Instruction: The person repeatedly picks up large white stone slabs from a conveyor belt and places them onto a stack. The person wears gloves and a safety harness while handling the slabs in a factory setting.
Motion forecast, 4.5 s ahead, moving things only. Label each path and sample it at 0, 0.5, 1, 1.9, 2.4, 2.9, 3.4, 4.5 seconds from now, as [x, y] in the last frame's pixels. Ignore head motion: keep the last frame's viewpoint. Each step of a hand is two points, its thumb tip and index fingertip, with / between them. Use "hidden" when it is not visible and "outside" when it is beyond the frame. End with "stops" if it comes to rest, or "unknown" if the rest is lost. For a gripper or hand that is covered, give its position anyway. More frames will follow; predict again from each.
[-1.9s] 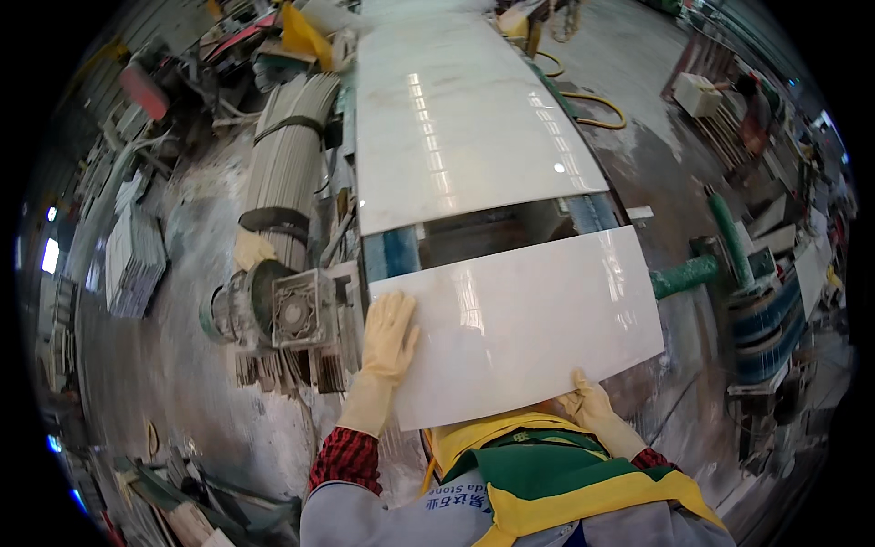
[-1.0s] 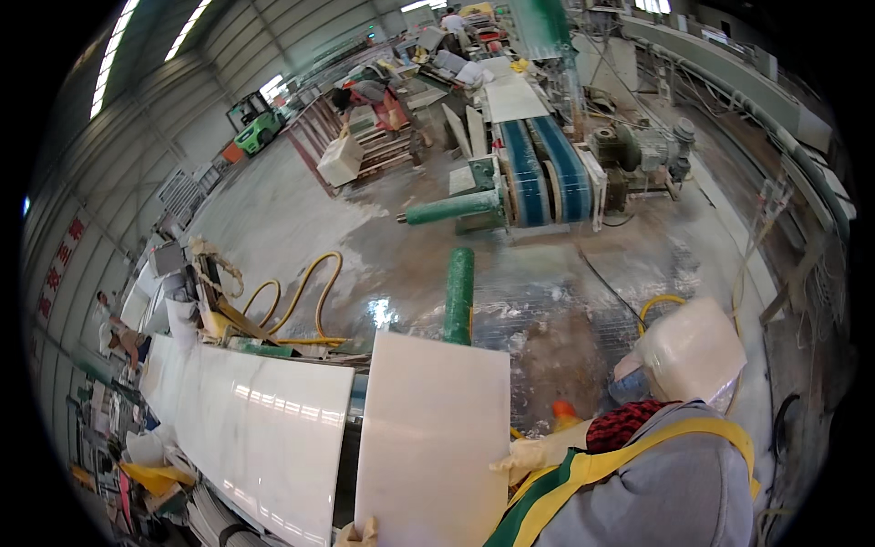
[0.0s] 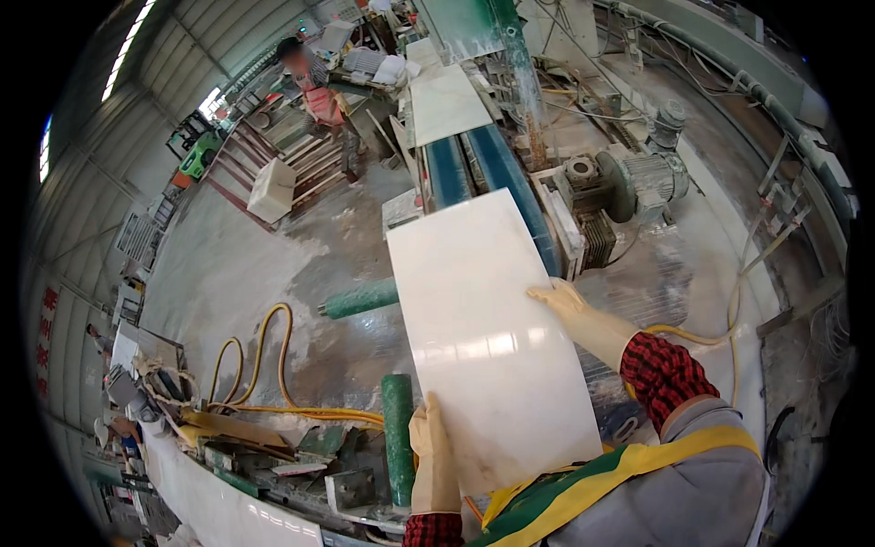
white polished stone slab: [489, 342] [492, 282] [457, 217] [461, 172] [457, 163] [455, 156] [450, 156] [445, 199]
left hand: [429, 393]/[437, 399] [447, 333]/[452, 344] [455, 342]/[465, 353] [450, 292]/[468, 301] [447, 277]/[463, 286] [448, 270]/[464, 279] [458, 263]/[474, 271] outside
right hand: [526, 294]/[529, 289] [551, 266]/[555, 257] [569, 334]/[569, 344] [548, 267]/[537, 287] [543, 252]/[531, 272] [541, 244]/[531, 267] [555, 236]/[541, 258] [526, 340]/[533, 350]

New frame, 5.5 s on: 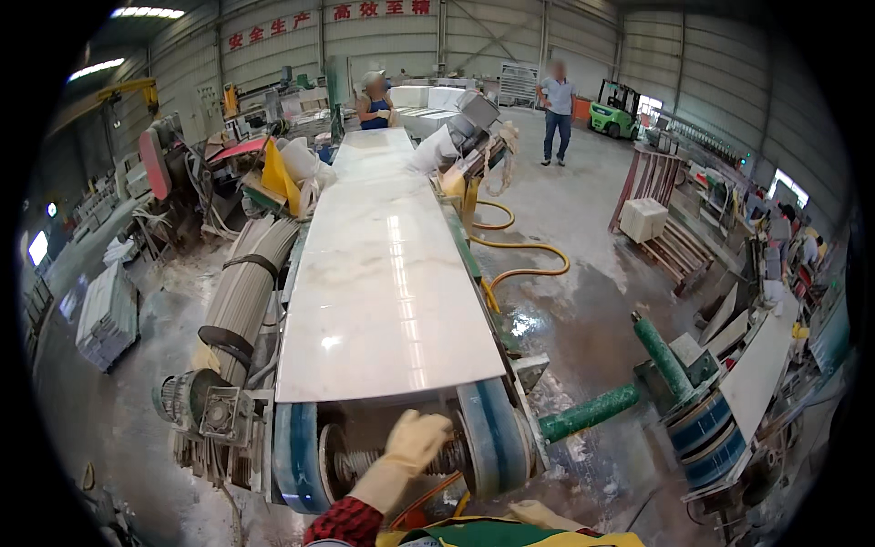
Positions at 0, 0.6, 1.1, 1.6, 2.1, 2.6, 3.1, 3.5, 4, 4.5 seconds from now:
white polished stone slab: [390, 356] [392, 359] [393, 365] [383, 371] stops
left hand: [453, 438]/[459, 424] [318, 399]/[310, 383] [314, 403]/[307, 387] [312, 409]/[305, 393] [311, 409]/[305, 393] [311, 411]/[305, 395] [312, 413]/[305, 396] stops
right hand: [518, 505]/[516, 512] [466, 409]/[470, 413] [484, 385]/[488, 377] [479, 380]/[482, 365] [481, 379]/[481, 364] [484, 382]/[484, 365] stops

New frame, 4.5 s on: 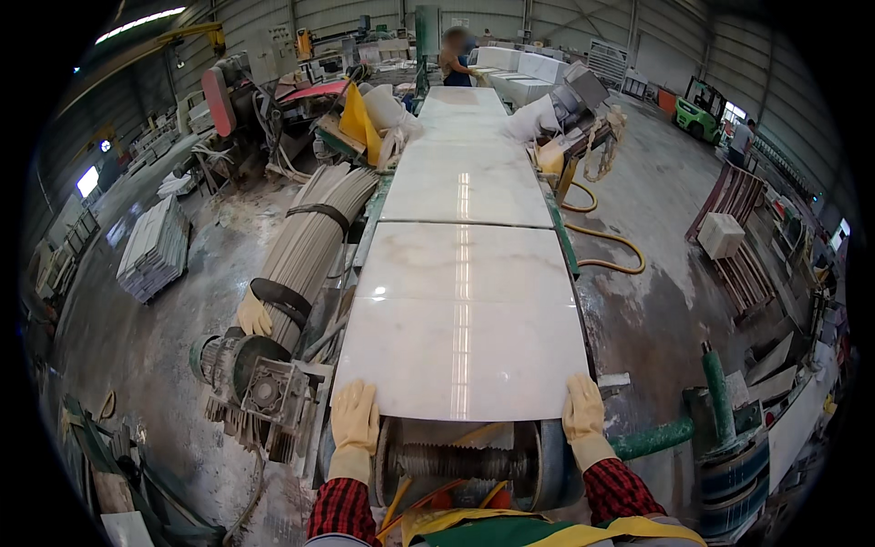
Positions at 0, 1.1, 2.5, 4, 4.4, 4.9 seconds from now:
white polished stone slab: [462, 365] [481, 360] [480, 368] [477, 381] stops
left hand: [375, 407]/[370, 387] [366, 409]/[359, 391] [362, 413]/[358, 396] [360, 420]/[355, 401] stops
right hand: [573, 393]/[573, 380] [562, 400]/[564, 387] [562, 408]/[564, 394] [568, 414]/[570, 403] [568, 417]/[571, 404] [546, 434]/[550, 419]

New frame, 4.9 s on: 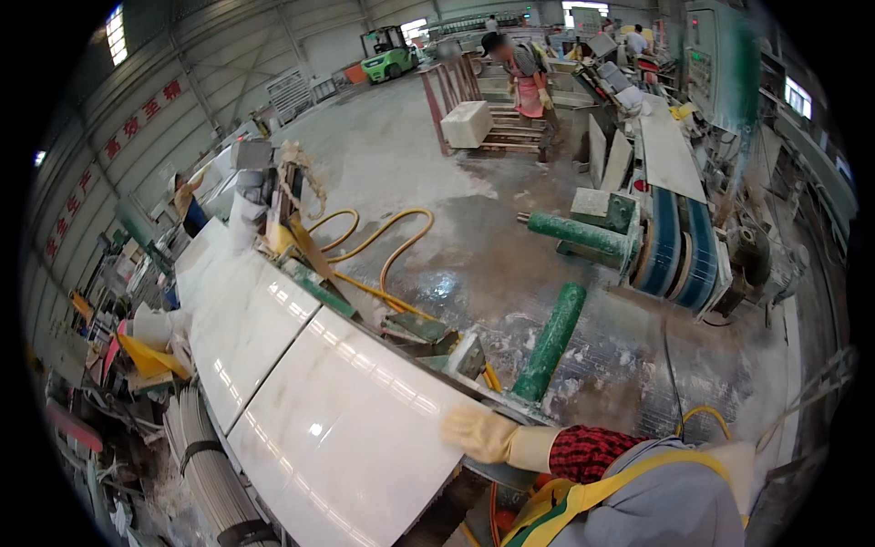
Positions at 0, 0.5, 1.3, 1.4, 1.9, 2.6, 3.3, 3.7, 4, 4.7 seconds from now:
white polished stone slab: [372, 465] [387, 471] [446, 501] [443, 500] [465, 475] [629, 290] [669, 275] [670, 259] [668, 245] [667, 237]
left hand: outside outside [380, 526]/[353, 508] [378, 519]/[356, 507] [377, 536]/[360, 539] [581, 318]/[571, 332] [632, 268]/[622, 285] [631, 254]/[626, 271] [629, 259]/[632, 277] [630, 258]/[632, 275]
right hand: [458, 446]/[445, 437] [440, 514]/[434, 509] [493, 532]/[490, 525] [493, 532]/[491, 527] [507, 517]/[494, 511] [667, 294]/[662, 292] [707, 300]/[696, 277] [705, 298]/[696, 304] [698, 306]/[696, 311] [698, 288]/[699, 305]

